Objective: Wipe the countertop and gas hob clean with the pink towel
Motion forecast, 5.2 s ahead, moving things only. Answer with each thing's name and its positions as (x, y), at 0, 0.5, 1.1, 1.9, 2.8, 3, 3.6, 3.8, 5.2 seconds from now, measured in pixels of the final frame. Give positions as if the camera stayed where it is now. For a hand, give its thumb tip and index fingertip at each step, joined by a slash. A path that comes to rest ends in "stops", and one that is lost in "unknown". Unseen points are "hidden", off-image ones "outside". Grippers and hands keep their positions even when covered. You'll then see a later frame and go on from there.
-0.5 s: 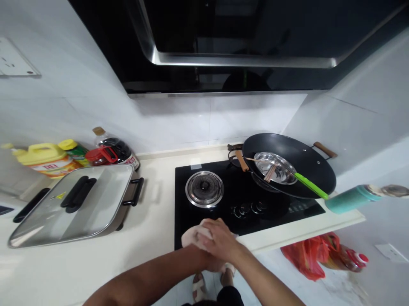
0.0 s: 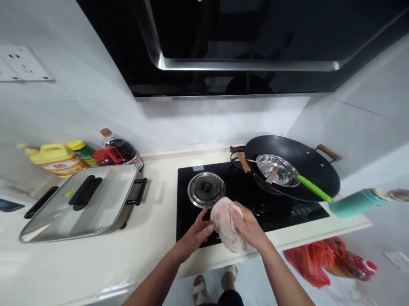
pink towel: (227, 223) (216, 241) (211, 232) (208, 236) (191, 199) (194, 202) (185, 207) (185, 203) (203, 231)
left hand: (212, 224)/(208, 208) (215, 215)/(235, 228) (202, 224)/(194, 220) (176, 224)/(179, 218) (155, 189)/(147, 191) (148, 195)/(147, 198) (138, 190)/(131, 196) (136, 193)/(127, 200) (165, 223)/(168, 217)
right hand: (229, 207)/(222, 211) (223, 207)/(212, 219) (231, 241)/(233, 239) (237, 234)/(238, 230) (239, 191)/(239, 188) (245, 182)/(244, 180) (244, 177)/(243, 181) (247, 177)/(244, 177) (246, 220)/(242, 214)

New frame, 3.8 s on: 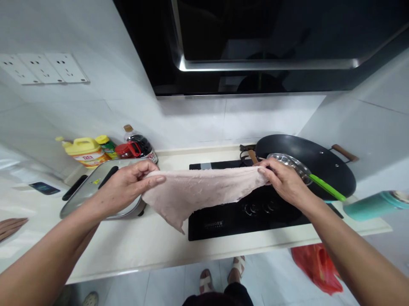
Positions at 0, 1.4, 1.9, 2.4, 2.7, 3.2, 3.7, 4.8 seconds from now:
pink towel: (203, 189) (214, 221) (207, 216) (228, 208) (233, 202) (229, 167) (252, 190) (262, 194)
left hand: (164, 177)/(155, 183) (179, 211)/(182, 207) (195, 234)/(197, 221) (167, 229)/(169, 216) (171, 224)/(170, 215) (171, 225)/(169, 217) (172, 222)/(170, 215) (173, 220)/(169, 213)
right hand: (260, 169)/(256, 170) (256, 213)/(252, 208) (204, 224)/(210, 205) (229, 206)/(235, 197) (233, 198)/(235, 190) (225, 168)/(222, 164) (249, 196)/(244, 186) (265, 189)/(265, 186)

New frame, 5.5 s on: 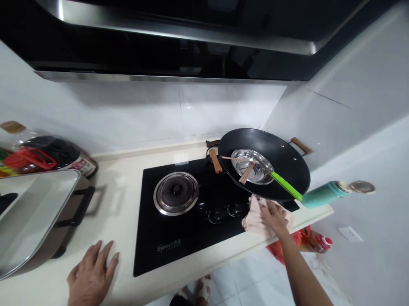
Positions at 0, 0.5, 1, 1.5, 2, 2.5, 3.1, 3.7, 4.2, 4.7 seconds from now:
pink towel: (263, 217) (241, 236) (236, 226) (217, 221) (197, 212) (224, 247) (228, 231) (272, 218) (269, 229) (271, 225)
right hand: (263, 207)/(266, 202) (242, 236)/(246, 218) (235, 236)/(233, 223) (212, 232)/(210, 217) (188, 222)/(195, 204) (224, 250)/(223, 236) (224, 234)/(224, 217) (267, 211)/(267, 200) (264, 232)/(271, 224) unknown

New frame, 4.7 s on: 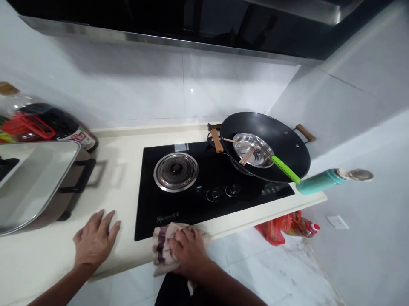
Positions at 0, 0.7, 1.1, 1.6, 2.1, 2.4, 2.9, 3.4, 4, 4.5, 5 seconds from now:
pink towel: (265, 207) (269, 202) (246, 190) (224, 170) (203, 176) (187, 198) (231, 216) (219, 216) (218, 212) (250, 211) (249, 203)

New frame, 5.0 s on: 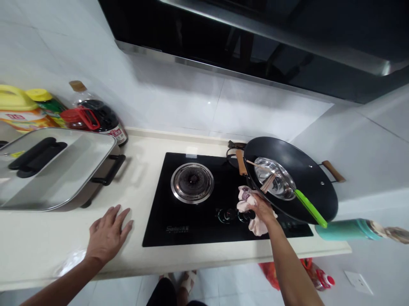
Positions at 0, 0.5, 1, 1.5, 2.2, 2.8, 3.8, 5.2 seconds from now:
pink towel: (262, 232) (262, 223) (246, 216) (239, 219) (227, 224) (242, 227) (228, 192) (269, 226)

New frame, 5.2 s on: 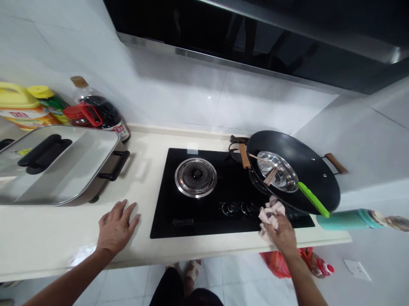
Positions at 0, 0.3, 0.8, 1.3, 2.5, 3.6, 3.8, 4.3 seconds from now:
pink towel: (272, 218) (220, 233) (216, 193) (193, 237) hidden (137, 220) (154, 200) (170, 211)
left hand: (135, 216)/(134, 205) (135, 216)/(134, 206) (135, 217)/(134, 207) (135, 216)/(133, 206) (137, 217)/(136, 206) (130, 216)/(134, 205) (152, 228)/(163, 216) (184, 237)/(190, 214)
right hand: (267, 224)/(271, 216) (214, 241)/(214, 227) (209, 192)/(217, 182) (186, 251)/(187, 233) unknown

